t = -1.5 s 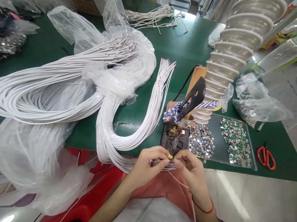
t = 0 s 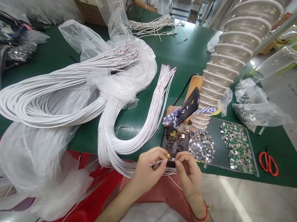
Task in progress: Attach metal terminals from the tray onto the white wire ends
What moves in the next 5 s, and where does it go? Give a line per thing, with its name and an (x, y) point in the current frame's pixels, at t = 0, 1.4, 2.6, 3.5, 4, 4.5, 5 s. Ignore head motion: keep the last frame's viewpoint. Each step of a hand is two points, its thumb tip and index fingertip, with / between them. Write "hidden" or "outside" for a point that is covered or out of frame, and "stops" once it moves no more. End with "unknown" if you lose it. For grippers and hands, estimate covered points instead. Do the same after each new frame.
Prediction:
right hand: (177, 160)/(177, 166) (174, 162)/(176, 169) (175, 164)/(175, 169) (175, 165)/(174, 169) (176, 167)/(174, 171) (175, 164)/(174, 170) (175, 161)/(174, 166)

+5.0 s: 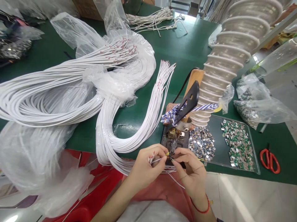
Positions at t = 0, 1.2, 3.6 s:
small bunch of white wires: (156, 160) (154, 175) (156, 192)
small metal terminal: (170, 158) (172, 172) hidden
left hand: (165, 155)/(165, 166) (166, 170)/(162, 181) (172, 199)/(164, 195)
right hand: (175, 159)/(174, 164) (178, 169)/(177, 173) outside/(199, 201)

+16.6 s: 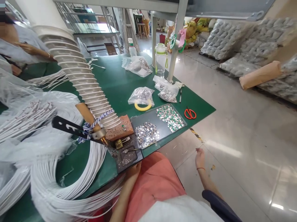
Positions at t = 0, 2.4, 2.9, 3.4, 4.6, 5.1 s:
small bunch of white wires: hidden (116, 188) (120, 190) (116, 185) (111, 181) (113, 187)
small metal terminal: hidden hidden hidden hidden (149, 135) (124, 172)
left hand: (146, 158)/(145, 158) (118, 185)/(130, 193) unknown
right hand: (194, 146)/(194, 146) (120, 184)/(132, 187) (122, 185)/(126, 186) (119, 177)/(126, 180) (148, 134)/(151, 137) (124, 171)/(125, 173)

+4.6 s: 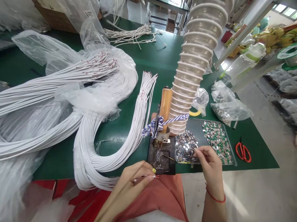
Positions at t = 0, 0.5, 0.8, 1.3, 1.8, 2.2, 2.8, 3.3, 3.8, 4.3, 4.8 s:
small bunch of white wires: (142, 178) (144, 190) (145, 187) (145, 188) (146, 183) (144, 178) (144, 175) stops
small metal terminal: (195, 152) (162, 184) (161, 183) (162, 184) (162, 177) (160, 172) (160, 169) stops
left hand: (153, 174)/(156, 182) (156, 186)/(160, 193) (154, 183)/(155, 193) (153, 183)/(155, 193) (152, 179)/(154, 189) (150, 175)/(154, 182) (151, 171)/(153, 179) stops
right hand: (196, 150)/(195, 154) (164, 184)/(162, 186) (162, 185)/(160, 186) (167, 186)/(161, 186) (183, 185)/(174, 185) (178, 175)/(170, 174) (166, 171)/(166, 178) (162, 170)/(163, 176) (160, 169)/(162, 175) (165, 170)/(167, 177) (163, 172)/(164, 179)

